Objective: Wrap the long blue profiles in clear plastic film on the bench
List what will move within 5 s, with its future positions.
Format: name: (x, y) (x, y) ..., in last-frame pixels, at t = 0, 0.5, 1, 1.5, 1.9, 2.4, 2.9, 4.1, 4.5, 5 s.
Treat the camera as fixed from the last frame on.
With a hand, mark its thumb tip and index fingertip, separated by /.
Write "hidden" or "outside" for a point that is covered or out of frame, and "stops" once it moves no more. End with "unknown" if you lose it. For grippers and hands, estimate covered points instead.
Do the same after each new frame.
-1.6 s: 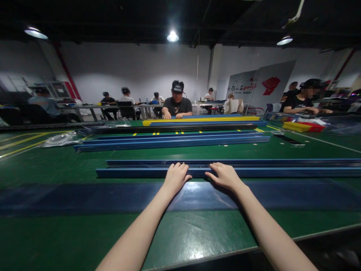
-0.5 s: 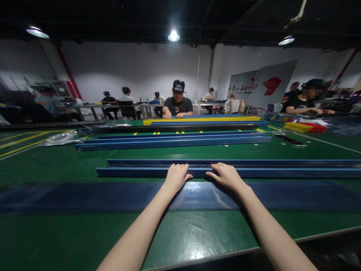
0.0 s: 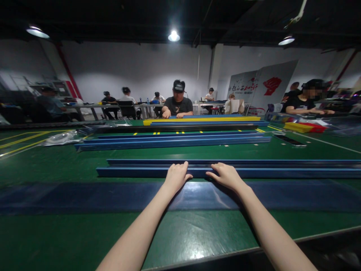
long blue channel profile: (237, 169) (237, 169) (236, 168) (236, 169) (237, 168) (237, 168) (237, 168) (240, 169) (250, 170) (249, 170)

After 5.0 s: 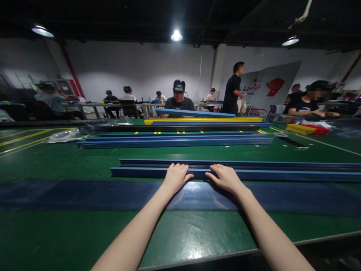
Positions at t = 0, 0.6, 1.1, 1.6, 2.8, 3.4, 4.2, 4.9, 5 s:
long blue channel profile: (249, 171) (249, 171) (250, 171) (249, 171) (248, 171) (243, 170) (239, 170) (247, 170) (247, 170)
left hand: (193, 176)/(187, 172) (193, 175)/(187, 171) (194, 175)/(187, 171) (194, 175)/(187, 172) (194, 176)/(187, 169) (186, 176)/(181, 172) (177, 176)/(172, 172) (180, 177)/(175, 173) (181, 177)/(176, 173)
right hand: (207, 173)/(211, 173) (206, 173)/(209, 172) (206, 173)/(209, 171) (206, 173)/(209, 172) (206, 173)/(209, 172) (194, 168)/(196, 171) (186, 163)/(189, 168) (204, 160)/(207, 170) (204, 160)/(208, 170)

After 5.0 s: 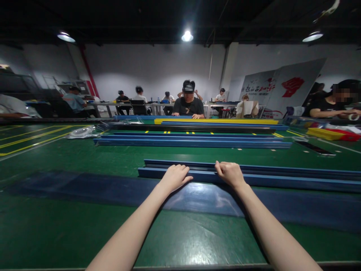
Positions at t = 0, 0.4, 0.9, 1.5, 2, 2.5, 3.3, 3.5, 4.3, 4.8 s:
left hand: (192, 178)/(186, 174) (192, 178)/(186, 174) (192, 178)/(187, 174) (192, 177)/(186, 172) (192, 177)/(185, 172) (192, 177)/(186, 174) (191, 177)/(183, 173) (189, 176)/(179, 172) stops
right hand: (216, 163)/(219, 173) (213, 163)/(217, 173) (199, 174)/(205, 176) (200, 177)/(203, 175) (201, 177)/(203, 175) (207, 176)/(211, 176) (209, 177)/(213, 176) (209, 176)/(213, 176) (205, 177)/(209, 177) (201, 178)/(205, 177)

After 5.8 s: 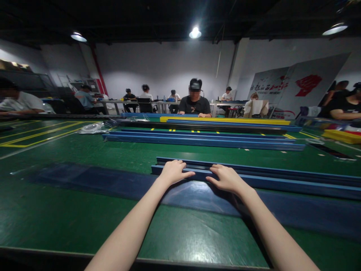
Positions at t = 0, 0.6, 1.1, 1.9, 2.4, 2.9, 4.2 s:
long blue channel profile: (275, 179) (274, 179) (274, 179) (270, 178) (263, 179) (261, 178) (270, 179)
left hand: (195, 174)/(184, 170) (194, 174)/(184, 171) (182, 175)/(176, 171) (173, 175)/(170, 170) (169, 174)/(166, 169) (167, 175)/(164, 169) (197, 176)/(194, 174)
right hand: (207, 177)/(210, 176) (207, 176)/(210, 175) (206, 176)/(210, 176) (204, 175)/(209, 177) (199, 174)/(205, 177) (187, 174)/(194, 175) (210, 177)/(212, 179)

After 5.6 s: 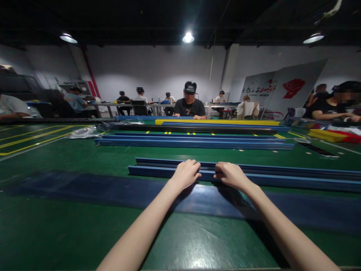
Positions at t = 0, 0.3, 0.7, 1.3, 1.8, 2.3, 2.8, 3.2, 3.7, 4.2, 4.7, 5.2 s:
long blue channel profile: (257, 175) (246, 173) (239, 172) (222, 169) (208, 169) (197, 165) (195, 158) (192, 158) stops
long blue channel profile: (188, 143) (188, 143) (188, 143) (188, 143) (188, 143) (188, 143) (188, 143) (188, 143) (188, 143) (193, 145) (192, 149) (191, 151)
left hand: (201, 175)/(198, 172) (192, 172)/(189, 170) (175, 168)/(173, 168) (190, 170)/(188, 166) (187, 169)/(187, 169) (170, 163)/(170, 164) (166, 157)/(168, 158) (166, 156)/(167, 157) (179, 137)/(178, 136) (179, 138)/(178, 139) (178, 140)/(177, 142) (181, 139)/(176, 141)
right hand: (216, 175)/(217, 176) (200, 173)/(202, 173) (212, 172)/(214, 172) (212, 169)/(213, 172) (204, 170)/(206, 171) (219, 168)/(221, 168) (214, 160)/(213, 162) (212, 158)/(211, 160) (206, 140)/(206, 139) (205, 139)/(205, 139) (209, 142)/(208, 144) (204, 140)/(209, 143)

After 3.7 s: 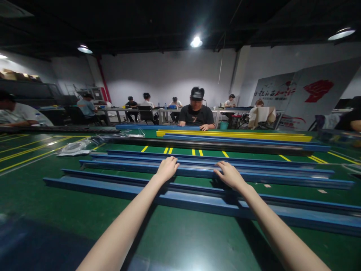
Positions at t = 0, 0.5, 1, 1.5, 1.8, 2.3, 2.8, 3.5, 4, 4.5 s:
long blue channel profile: (199, 162) (199, 162) (198, 167) (198, 167) (198, 163) (200, 162) (195, 205) (193, 236) (191, 235) (191, 228)
long blue channel profile: (197, 171) (197, 171) (196, 178) (195, 182) stops
left hand: (179, 164)/(178, 161) (180, 162)/(178, 162) (178, 166)/(177, 167) (182, 165)/(176, 167) (181, 159)/(176, 158) (175, 162)/(170, 163) (162, 198)/(156, 201) (157, 223)/(151, 228) (158, 226)/(152, 228) (158, 220)/(153, 221)
right hand: (215, 170)/(215, 167) (213, 166)/(213, 164) (219, 170)/(217, 172) (212, 169)/(219, 173) (215, 163)/(220, 166) (224, 164)/(232, 166) (233, 212)/(241, 215) (227, 242)/(234, 244) (222, 243)/(231, 241) (219, 236)/(226, 237)

